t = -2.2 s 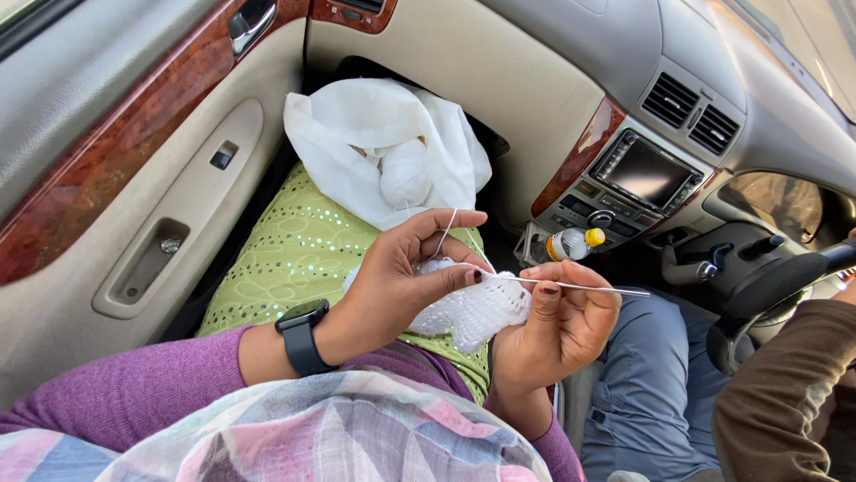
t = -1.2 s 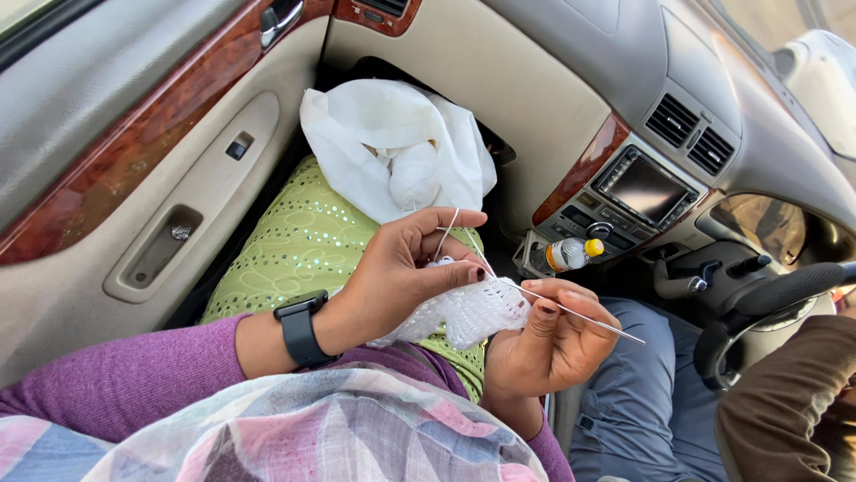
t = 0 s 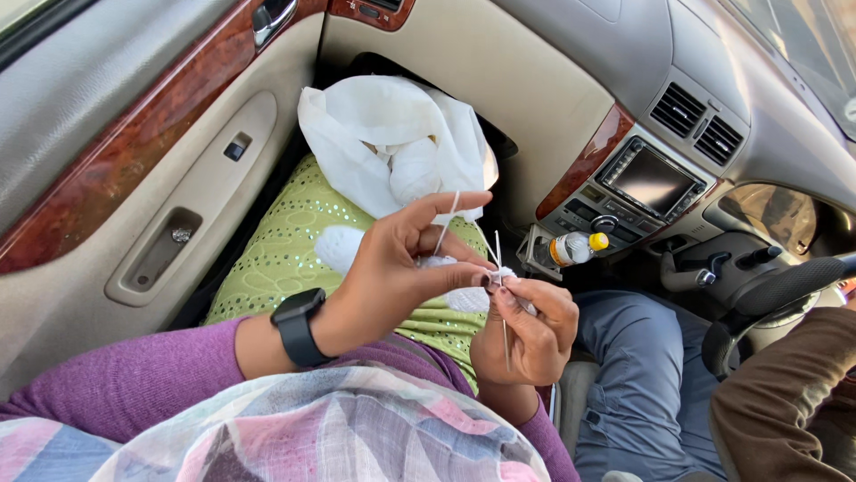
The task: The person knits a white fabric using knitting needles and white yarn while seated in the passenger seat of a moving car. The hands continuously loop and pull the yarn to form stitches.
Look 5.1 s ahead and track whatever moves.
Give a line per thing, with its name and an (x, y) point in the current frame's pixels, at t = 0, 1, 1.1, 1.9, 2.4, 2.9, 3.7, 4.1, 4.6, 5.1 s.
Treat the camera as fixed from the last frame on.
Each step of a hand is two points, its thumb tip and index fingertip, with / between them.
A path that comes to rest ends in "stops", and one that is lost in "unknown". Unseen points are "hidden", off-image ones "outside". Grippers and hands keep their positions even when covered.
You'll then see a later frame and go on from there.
thin metal crochet hook: (503, 303) (569, 292) (521, 299) (544, 270) (534, 292) (575, 289) (586, 313) (592, 316) (529, 329) (567, 294)
white crocheted fabric piece: (452, 291) (461, 327) (454, 325) (453, 314) (468, 305) (461, 318) (464, 326) (465, 327) (480, 316) (473, 310)
left hand: (486, 277)/(487, 198) (494, 284)/(499, 226) (498, 293)/(506, 231) (474, 270)/(474, 205) (490, 280)/(478, 186) (483, 280)/(482, 205) (491, 290)/(493, 206) (491, 289)/(494, 209) (503, 297)/(507, 213) (497, 288)/(491, 196)
right hand: (494, 283)/(500, 298) (554, 290)/(569, 289) (511, 288)/(525, 303) (528, 261)/(539, 267) (521, 272)/(530, 286) (557, 293)/(577, 270) (561, 309)/(582, 293) (565, 310)/(590, 298) (515, 305)/(521, 312) (537, 279)/(554, 287)

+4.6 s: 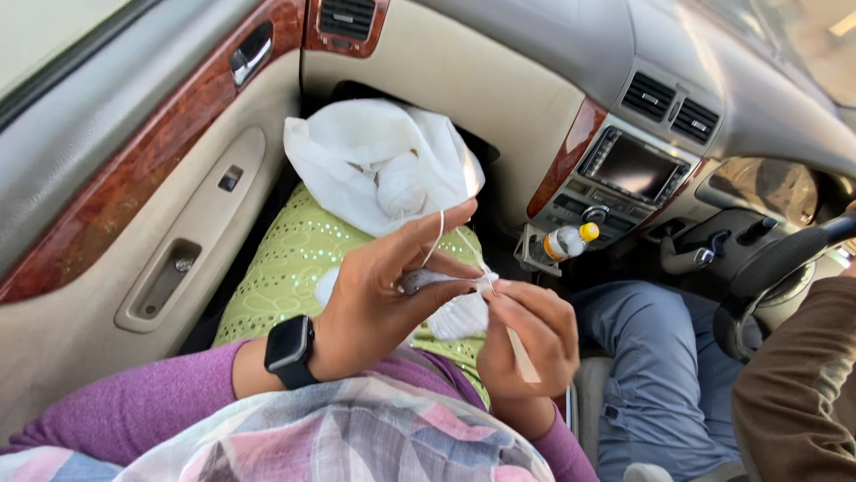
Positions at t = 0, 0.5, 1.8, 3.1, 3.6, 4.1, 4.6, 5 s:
thin metal crochet hook: (506, 319) (543, 282) (505, 275) (523, 302) (554, 280) (547, 273) (546, 273) (514, 253)
white crocheted fabric piece: (452, 309) (452, 306) (454, 313) (453, 300) (457, 315) (446, 324) (439, 328) (453, 304)
left hand: (474, 290)/(466, 209) (472, 283)/(458, 197) (473, 283)/(480, 215) (465, 267)/(469, 212) (477, 275)/(462, 195) (475, 275)/(472, 217) (477, 275)/(480, 228) (465, 269)/(463, 212)
right hand: (491, 297)/(497, 303) (512, 271)/(530, 277) (501, 271)/(511, 291) (505, 289)/(500, 284) (530, 272)/(549, 279) (544, 272)/(549, 272) (544, 275)/(552, 274) (522, 261)/(540, 271)

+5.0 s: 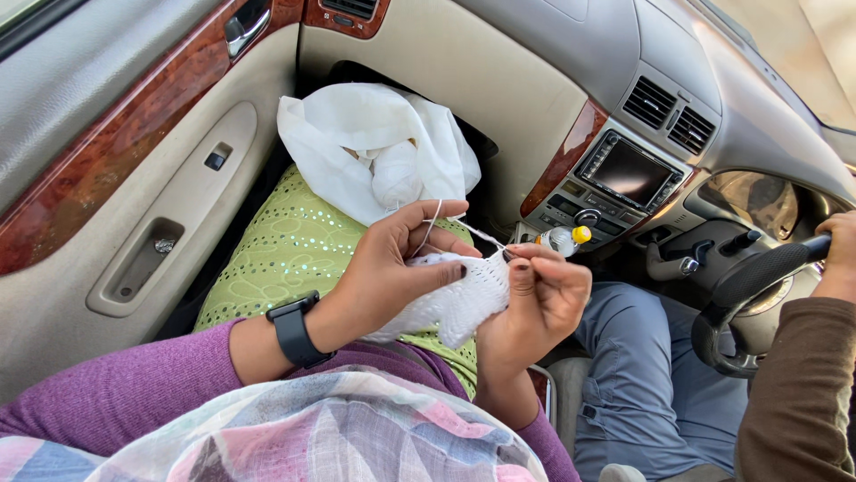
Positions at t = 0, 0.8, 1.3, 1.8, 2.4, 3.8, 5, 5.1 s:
thin metal crochet hook: (515, 253) (558, 281) (536, 276) (518, 285) (512, 302) (556, 275) (556, 291) (558, 297)
white crocheted fabric piece: (451, 301) (454, 304) (430, 307) (445, 314) (443, 309) (459, 302) (456, 310) (457, 311)
left hand: (465, 266)/(465, 208) (470, 267)/(475, 212) (459, 263)/(448, 193) (474, 279)/(470, 214) (475, 277)/(475, 213) (470, 266)/(470, 204) (467, 276)/(470, 212) (468, 279)/(470, 211)
right hand: (523, 261)/(539, 272) (536, 280)/(556, 273) (514, 272)/(531, 275) (504, 277)/(523, 295) (484, 284)/(503, 305) (537, 276)/(555, 265) (531, 286)/(549, 279) (532, 292)/(551, 284)

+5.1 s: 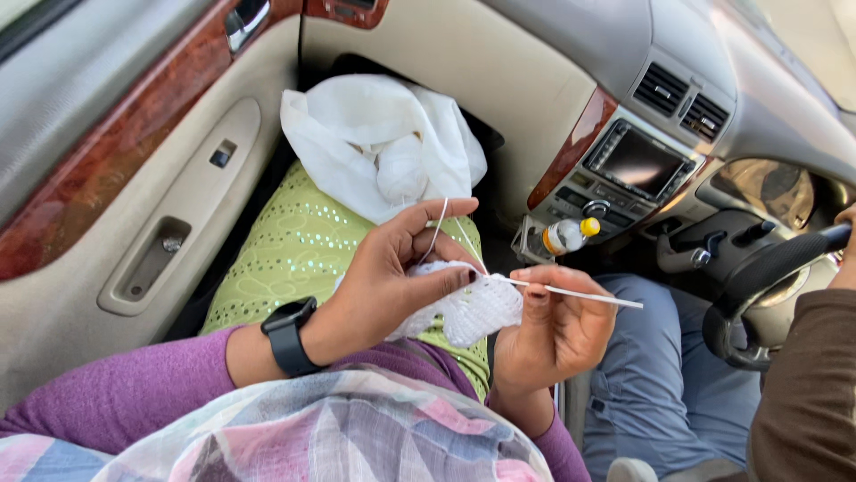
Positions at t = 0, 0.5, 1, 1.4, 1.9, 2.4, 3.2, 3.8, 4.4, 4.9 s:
thin metal crochet hook: (564, 292) (536, 294) (528, 303) (561, 280) (554, 273) (560, 260) (524, 309) (557, 279) (549, 264) (552, 265)
white crocheted fabric piece: (461, 307) (442, 303) (449, 308) (457, 311) (452, 319) (461, 307) (458, 294) (467, 305) (454, 311) (453, 318)
left hand: (473, 274)/(474, 205) (468, 273)/(460, 193) (485, 276)/(483, 205) (489, 271)/(490, 206) (490, 269)/(488, 210) (478, 260)/(477, 204) (476, 267)/(475, 201) (487, 276)/(488, 200) (485, 268)/(486, 208) (490, 268)/(493, 210)
right hand: (538, 286)/(557, 279) (510, 283)/(528, 292) (508, 285)/(528, 305) (549, 278)/(559, 278) (554, 275)/(561, 276) (548, 262)/(560, 250) (506, 289)/(521, 296) (540, 271)/(560, 278) (549, 263)/(553, 264) (555, 267)/(558, 268)

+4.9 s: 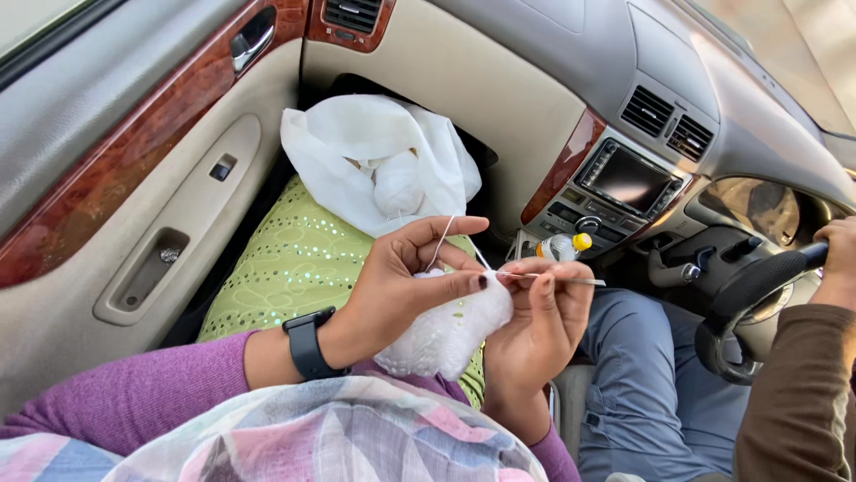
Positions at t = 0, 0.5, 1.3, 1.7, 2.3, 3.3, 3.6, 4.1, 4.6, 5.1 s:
thin metal crochet hook: (542, 277) (533, 265) (553, 288) (526, 313) (511, 302) (533, 297) (545, 281) (547, 264) (503, 307) (510, 275)
white crocheted fabric piece: (447, 328) (457, 313) (450, 311) (441, 317) (452, 315) (456, 317) stops
left hand: (482, 280)/(485, 224) (459, 272)/(466, 198) (471, 270)/(469, 209) (469, 275)/(456, 190) (483, 293)/(481, 210) (484, 287)/(489, 225) (484, 274)/(486, 232) (475, 273)/(472, 215) (485, 285)/(481, 196) (484, 294)/(481, 207)
right hand: (545, 279)/(548, 280) (524, 262)/(535, 269) (540, 282)/(555, 268) (493, 294)/(514, 310) (494, 285)/(511, 307) (510, 287)/(533, 305) (546, 282)/(554, 282) (541, 262)/(553, 251) (495, 291)/(500, 306) (508, 271)/(520, 284)

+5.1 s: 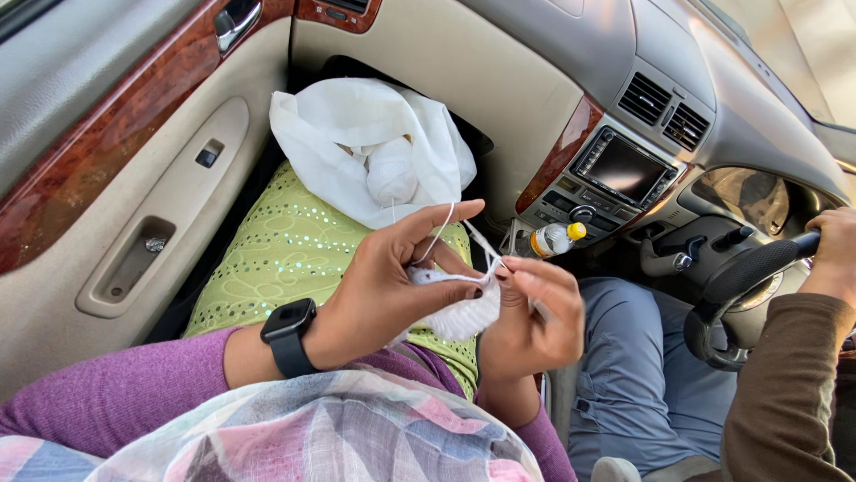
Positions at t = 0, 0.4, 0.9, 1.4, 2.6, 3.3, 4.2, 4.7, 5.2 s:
thin metal crochet hook: (507, 272) (535, 288) (504, 286) (515, 266) (480, 231) (477, 232) (478, 234) (481, 238) (483, 247)
white crocheted fabric piece: (455, 309) (449, 310) (442, 304) (443, 309) (425, 285) (424, 288) (423, 287) (421, 290) (422, 297)
left hand: (480, 292)/(478, 203) (479, 280)/(475, 207) (479, 281)/(479, 216) (477, 274)/(483, 240) (433, 227)/(434, 230) (435, 229)/(433, 232) (430, 231)/(428, 234) (434, 238)/(432, 240) (440, 245)/(438, 248)
right hand: (505, 268)/(516, 281) (514, 276)/(535, 288) (493, 278)/(508, 293) (530, 267)/(531, 264) (477, 287)/(509, 249) (490, 288)/(510, 251) (470, 288)/(504, 249) stops

